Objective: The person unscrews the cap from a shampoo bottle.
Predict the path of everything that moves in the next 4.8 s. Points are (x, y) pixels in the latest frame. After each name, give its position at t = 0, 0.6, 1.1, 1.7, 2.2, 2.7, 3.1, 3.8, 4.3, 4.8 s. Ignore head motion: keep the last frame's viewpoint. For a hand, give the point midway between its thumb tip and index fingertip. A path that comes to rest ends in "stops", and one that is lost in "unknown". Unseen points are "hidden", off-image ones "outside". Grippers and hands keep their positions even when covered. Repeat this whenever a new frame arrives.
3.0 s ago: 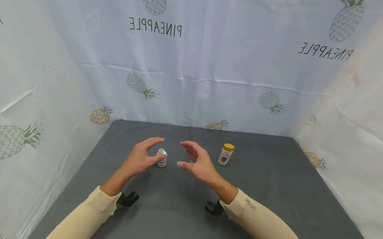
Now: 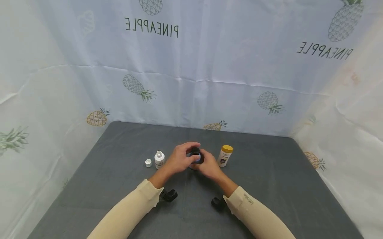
right hand: (192, 159) (192, 157) (193, 155) (193, 158) (194, 160) (194, 161) (192, 168) (191, 162) (192, 163) (195, 165)

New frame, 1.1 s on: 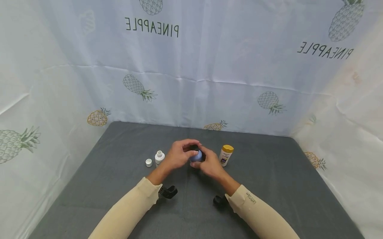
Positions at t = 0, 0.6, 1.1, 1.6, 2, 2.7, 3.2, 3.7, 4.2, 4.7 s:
blue shampoo bottle with black cap: (197, 156) (198, 158) (198, 160) (199, 160) (198, 162) (199, 161) (199, 160) (201, 160) (204, 160) (202, 163)
left hand: (198, 149) (198, 150) (198, 152) (199, 151) (198, 155) (199, 151) (200, 152) (203, 152) (205, 153) (200, 156)
right hand: (193, 155) (193, 158) (194, 160) (194, 160) (192, 168) (192, 162) (193, 162) (195, 164) (197, 165) (195, 169)

